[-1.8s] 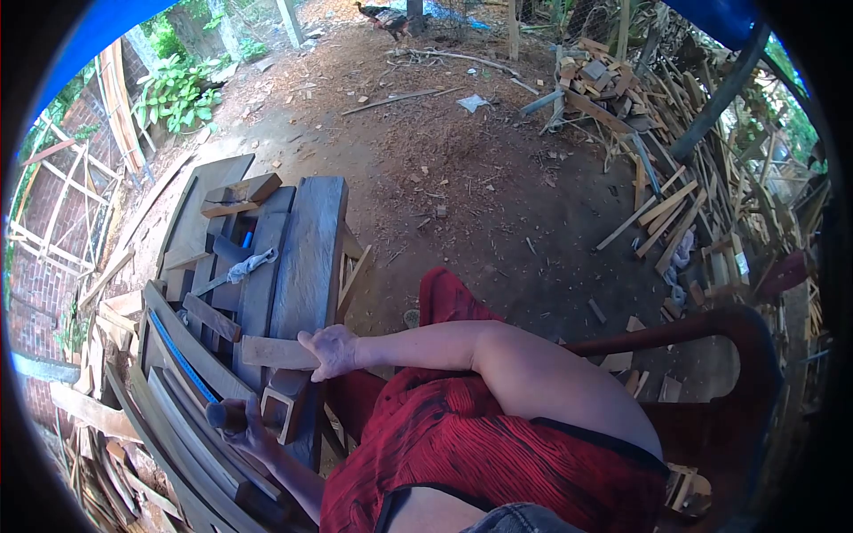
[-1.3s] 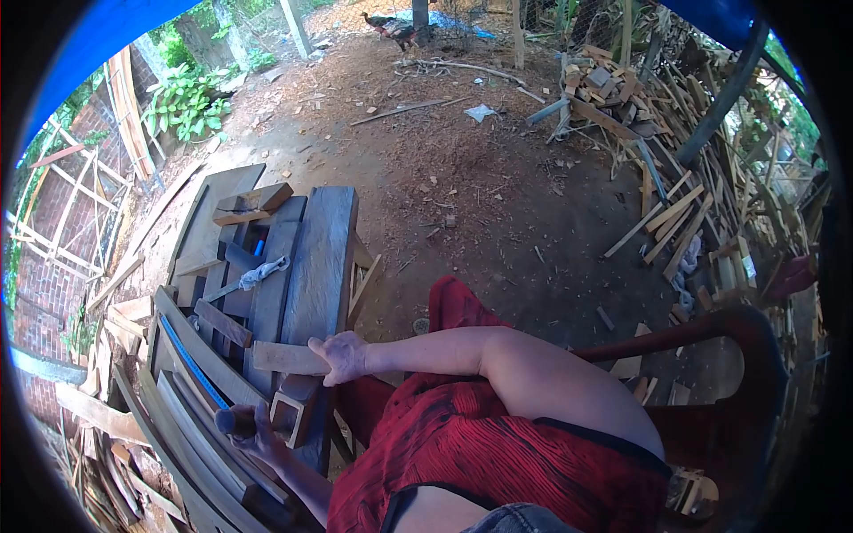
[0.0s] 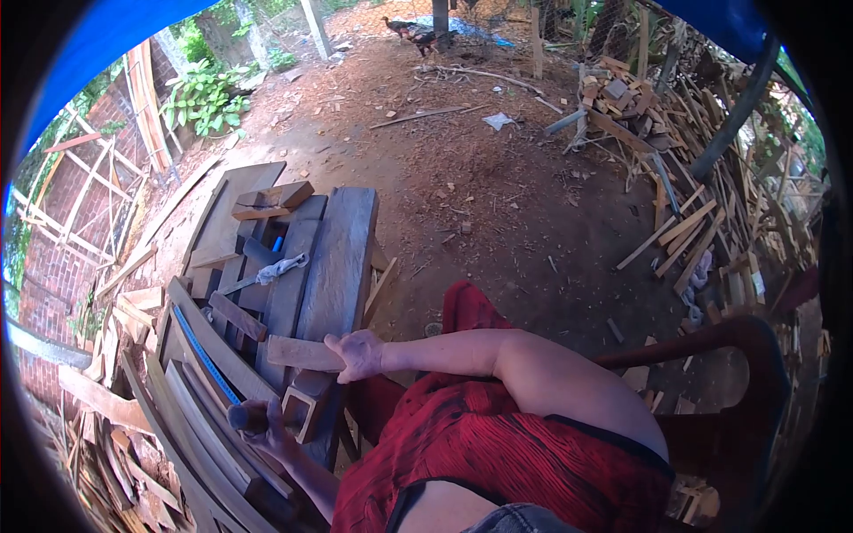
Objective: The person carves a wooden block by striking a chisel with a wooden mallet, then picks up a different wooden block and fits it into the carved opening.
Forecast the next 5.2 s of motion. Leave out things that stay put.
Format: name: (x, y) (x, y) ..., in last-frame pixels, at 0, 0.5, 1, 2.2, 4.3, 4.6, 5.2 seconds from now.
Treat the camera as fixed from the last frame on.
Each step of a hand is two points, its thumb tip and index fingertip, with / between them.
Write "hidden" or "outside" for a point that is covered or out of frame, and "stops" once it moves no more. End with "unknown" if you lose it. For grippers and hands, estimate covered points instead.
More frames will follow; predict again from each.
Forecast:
rectangular wooden mallet block: (308, 354) (308, 354) (307, 354) (307, 355) (232, 418) (250, 414) (216, 382)
right hand: (345, 380)/(336, 347) (344, 381)/(336, 346) (344, 381)/(335, 346) (346, 378)/(335, 345) (307, 431)/(261, 382) (321, 429)/(276, 383) (310, 440)/(269, 376)

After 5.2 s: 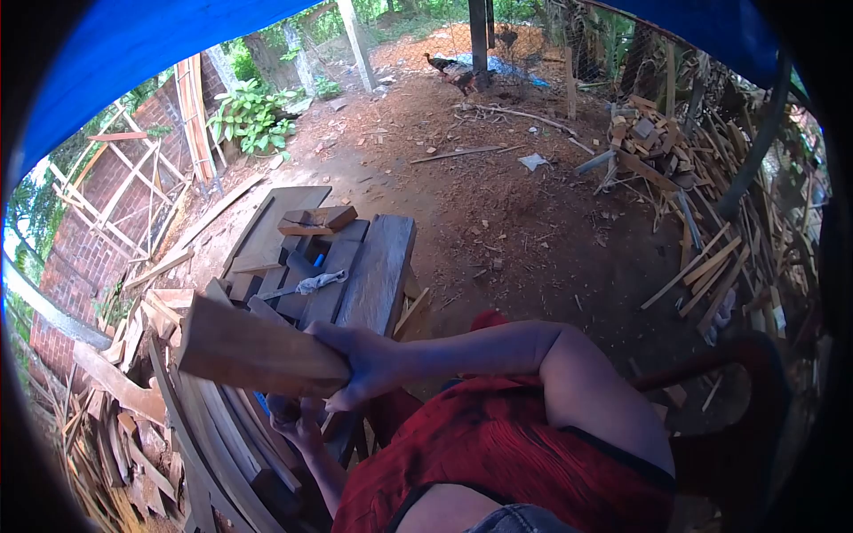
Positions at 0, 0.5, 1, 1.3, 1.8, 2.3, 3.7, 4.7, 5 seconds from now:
rectangular wooden mallet block: (261, 352) (348, 338) (344, 338) (341, 336) (340, 342) (340, 341) (293, 339) (260, 357) (274, 358)
chisel with dark wooden handle: (285, 408) (267, 428) (268, 423) (248, 408) (245, 404) (267, 397) (248, 430) (278, 389) (287, 388)
left hand: (309, 397)/(284, 386) (268, 407)/(268, 414) (279, 408)/(271, 412) (256, 392)/(250, 395) (257, 386)/(253, 390) (287, 386)/(282, 389) (243, 408)/(245, 418) (299, 380)/(291, 383) (307, 376)/(296, 374)
right hand: (336, 413)/(309, 355) (382, 366)/(380, 334) (378, 359)/(370, 333) (374, 356)/(365, 330) (372, 353)/(366, 332) (374, 353)/(366, 332) (329, 370)/(322, 337) (322, 379)/(292, 336) (331, 368)/(301, 332)

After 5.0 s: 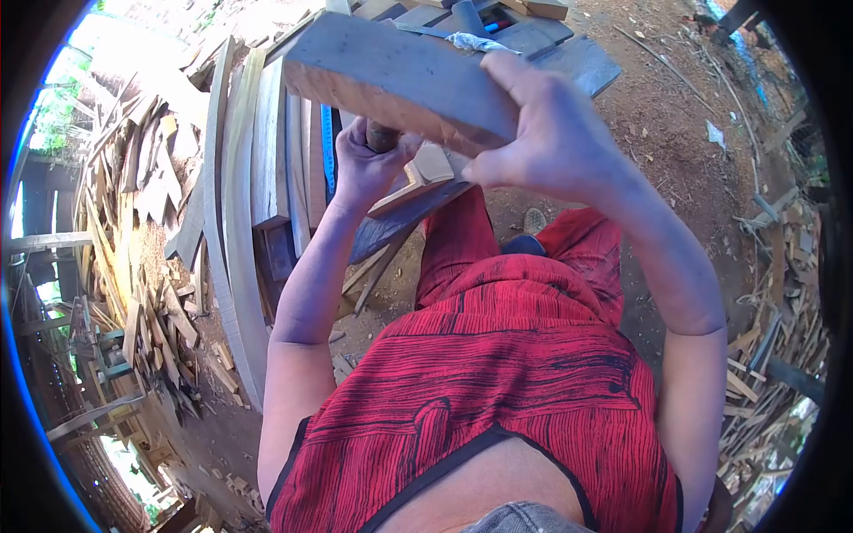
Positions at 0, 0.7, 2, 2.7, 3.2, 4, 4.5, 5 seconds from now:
rectangular wooden mallet block: (403, 83) (462, 69) (448, 59) (428, 57) (374, 113) (361, 120) (439, 173) (440, 173)
chisel with dark wooden handle: (381, 137) (288, 160) (349, 127) (346, 139) (350, 159) (321, 167) (300, 182) (285, 155)
left hand: (422, 137)/(407, 126) (295, 133)/(288, 141) (393, 132)/(376, 134) (385, 144)/(375, 140) (392, 145)/(377, 143) (362, 156)/(347, 156) (340, 160)/(329, 172) (309, 128)/(304, 140)
right hand: (488, 154)/(479, 72) (477, 148)/(485, 90) (433, 149)/(446, 58) (425, 157)/(429, 35) (455, 168)/(454, 95) (447, 183)/(438, 111) (464, 230)/(480, 192) (467, 232)/(484, 191)

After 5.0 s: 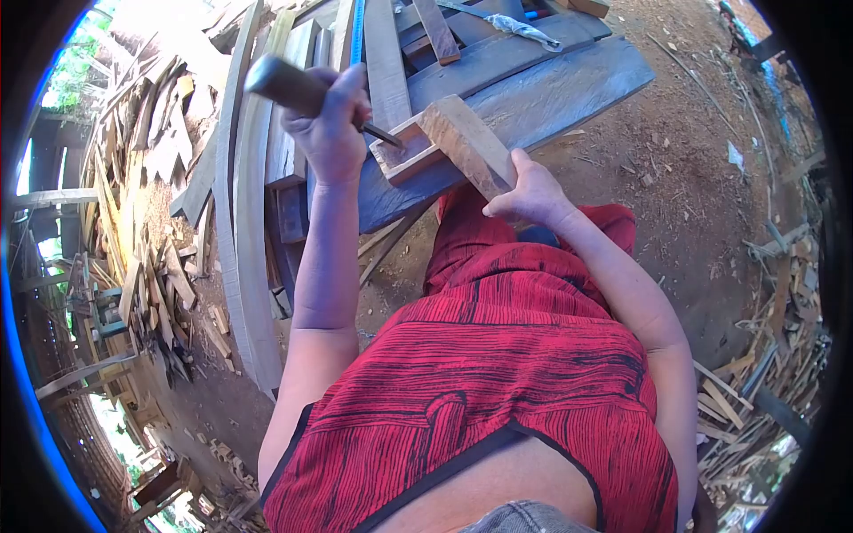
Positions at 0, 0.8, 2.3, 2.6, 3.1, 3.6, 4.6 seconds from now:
rectangular wooden mallet block: (471, 147) (548, 16) outside (333, 68) (257, 5) (236, 9) (520, 91)
chisel with dark wooden handle: (317, 101) (381, 75) (341, 110) (325, 131) (313, 123) (325, 125) (354, 130)
left hand: (347, 76)/(339, 89) (428, 82)/(406, 84) (395, 114)/(376, 104) (367, 115)/(354, 105) (361, 124)/(341, 110) (364, 144)/(346, 121) (394, 109)/(376, 110)
right hand: (492, 209)/(512, 171) (517, 76)/(533, 2) (406, 117)/(401, 29) (426, 120)/(432, 53) (381, 113)/(374, 35) (388, 132)/(407, 41) (530, 147)/(553, 124)

